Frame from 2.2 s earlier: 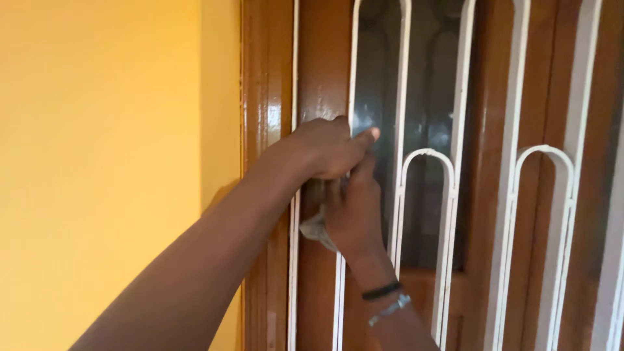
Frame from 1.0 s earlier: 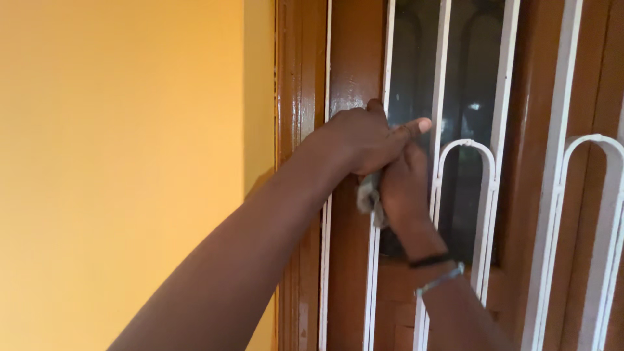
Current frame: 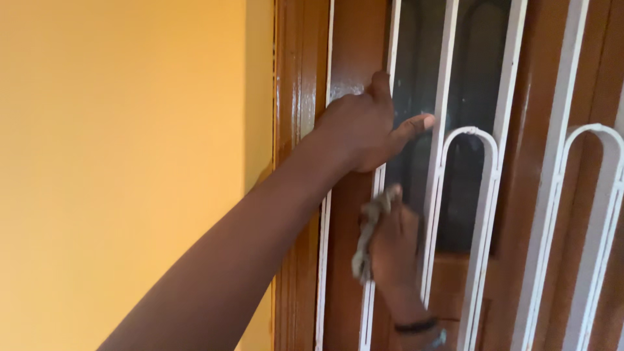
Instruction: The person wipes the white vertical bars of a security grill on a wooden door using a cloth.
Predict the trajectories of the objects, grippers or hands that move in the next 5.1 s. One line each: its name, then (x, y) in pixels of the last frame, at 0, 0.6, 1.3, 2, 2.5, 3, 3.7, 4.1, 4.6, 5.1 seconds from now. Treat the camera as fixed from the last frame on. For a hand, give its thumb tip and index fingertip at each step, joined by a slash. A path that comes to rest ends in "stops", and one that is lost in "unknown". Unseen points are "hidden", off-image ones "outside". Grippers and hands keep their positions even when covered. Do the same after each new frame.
grey cleaning cloth: (370, 234) (371, 221) (367, 205) (367, 201) (358, 238) (343, 344) outside outside outside outside
left hand: (430, 117)/(372, 73) (437, 117)/(375, 79) (438, 123)/(374, 75) (445, 123)/(374, 72) (444, 130)/(376, 77) (432, 130)/(375, 84) (377, 178)/(373, 113) (371, 201)/(369, 142) (379, 207)/(377, 151) (389, 260)/(390, 221)
right hand: (395, 194)/(365, 214) (392, 194)/(388, 177) (396, 153)/(384, 162) (383, 150)/(361, 169) (374, 196)/(364, 209) (360, 303)/(355, 327) (357, 344)/outside (356, 328)/(355, 345) outside (386, 348)/outside

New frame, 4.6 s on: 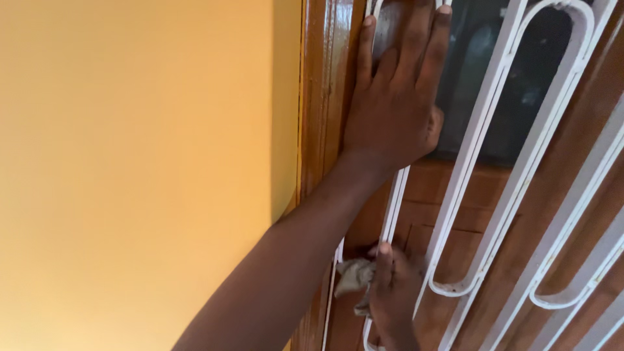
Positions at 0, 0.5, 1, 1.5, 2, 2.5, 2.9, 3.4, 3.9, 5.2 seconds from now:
grey cleaning cloth: (356, 280) (370, 271) hidden hidden hidden outside (399, 290) (423, 288) (408, 339) outside
left hand: (424, 98)/(440, 13) (423, 162)/(432, 118) (391, 289)/(395, 265) (368, 269)/(370, 244) (368, 304)/(380, 303) (366, 329)/(383, 322) (388, 344)/(373, 300) (422, 311)/(418, 269) (414, 349)/(406, 321) outside/(404, 330)
right hand: (385, 251)/(372, 266) (407, 245)/(390, 268) (367, 304)/(366, 296) (373, 307)/(380, 296) (389, 332)/(379, 322) (373, 341)/(371, 324) (396, 294)/(401, 272) (464, 306)/(460, 289) (429, 347)/(439, 335) (429, 347)/(441, 343)

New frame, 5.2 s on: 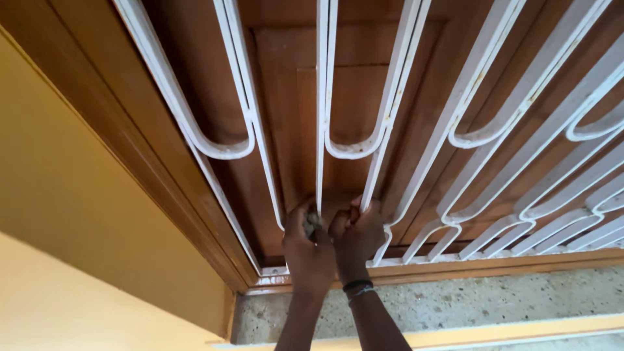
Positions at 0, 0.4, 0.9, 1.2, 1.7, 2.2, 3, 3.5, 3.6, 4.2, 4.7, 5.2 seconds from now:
grey cleaning cloth: (311, 222) (316, 224) (316, 221) (315, 219) (316, 225) (316, 231) (313, 232) (318, 231) (315, 213) (311, 217) (316, 228) (314, 191)
left hand: (318, 225)/(314, 200) (306, 241)/(312, 217) (306, 244)/(308, 209) (315, 221)/(313, 199) (297, 245)/(304, 226) (308, 235)/(308, 227) (290, 250)/(306, 221) (315, 236)/(310, 204) (315, 221)/(307, 189) (310, 226)/(302, 192) (311, 231)/(310, 217) (316, 188)/(313, 172)
right hand: (346, 209)/(357, 203) (349, 210)/(356, 206) (351, 213)/(356, 206) (348, 214)/(357, 205) (348, 216)/(354, 207) (344, 218)/(354, 205) (345, 224)/(353, 206) (344, 220)/(351, 205) (341, 219)/(353, 205) (343, 219)/(352, 205) (342, 221)/(353, 211) (332, 215)/(353, 211)

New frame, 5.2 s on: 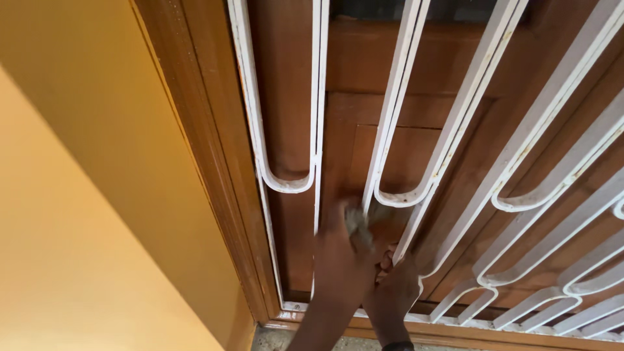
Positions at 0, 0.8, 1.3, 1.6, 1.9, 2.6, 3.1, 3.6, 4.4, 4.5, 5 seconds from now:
grey cleaning cloth: (357, 229) (411, 154) (432, 196) (439, 216) (508, 158) (479, 91) outside outside outside outside outside
left hand: (359, 226)/(357, 212) (429, 216)/(435, 168) (429, 214)/(428, 177) (440, 232)/(454, 185) (473, 157)/(417, 84) outside outside outside outside outside outside
right hand: (367, 256)/(387, 254) (380, 256)/(395, 242) (390, 252)/(412, 229) (416, 229)/(445, 192) (470, 162)/(510, 123) (459, 76)/(490, 64) outside outside outside outside outside

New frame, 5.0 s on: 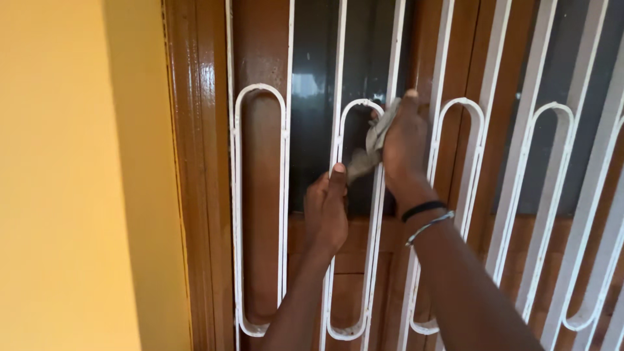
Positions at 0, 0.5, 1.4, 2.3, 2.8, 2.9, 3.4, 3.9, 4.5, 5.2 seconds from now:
grey cleaning cloth: (375, 139) (364, 264) (370, 233) (381, 183) (380, 180) (384, 152) (380, 207) (377, 207) (377, 172) (375, 211)
right hand: (417, 93)/(379, 113) (392, 209)/(361, 232) (393, 194)/(366, 213) (372, 157)/(378, 163) (374, 154)/(384, 160) (373, 135)/(387, 134) (366, 194)/(377, 187) (369, 191)/(374, 186) (373, 149)/(376, 146) (378, 190)/(382, 172)

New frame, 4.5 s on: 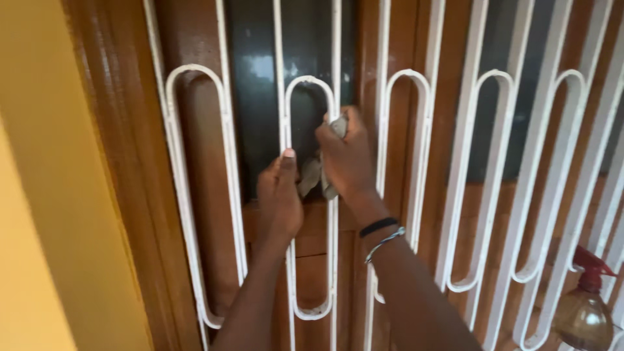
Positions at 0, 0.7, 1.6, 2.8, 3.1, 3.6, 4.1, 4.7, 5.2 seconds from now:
grey cleaning cloth: (327, 151) (328, 190) (401, 107) (413, 105) (416, 105) (389, 76) (381, 61) (373, 44) hidden
left hand: (287, 149)/(295, 181) (290, 153)/(299, 182) (294, 150)/(296, 184) (362, 18)/outside (351, 57)/(329, 39) (337, 80)/(322, 65) (340, 86)/(325, 65) (340, 83)/(326, 66) (353, 57)/(329, 75)
right hand: (321, 127)/(324, 124) (328, 169)/(333, 150) (385, 105)/(397, 96) (383, 83)/(406, 54) (373, 67)/(395, 79) (374, 82)/(399, 66) outside/(386, 43) outside/(375, 2) outside

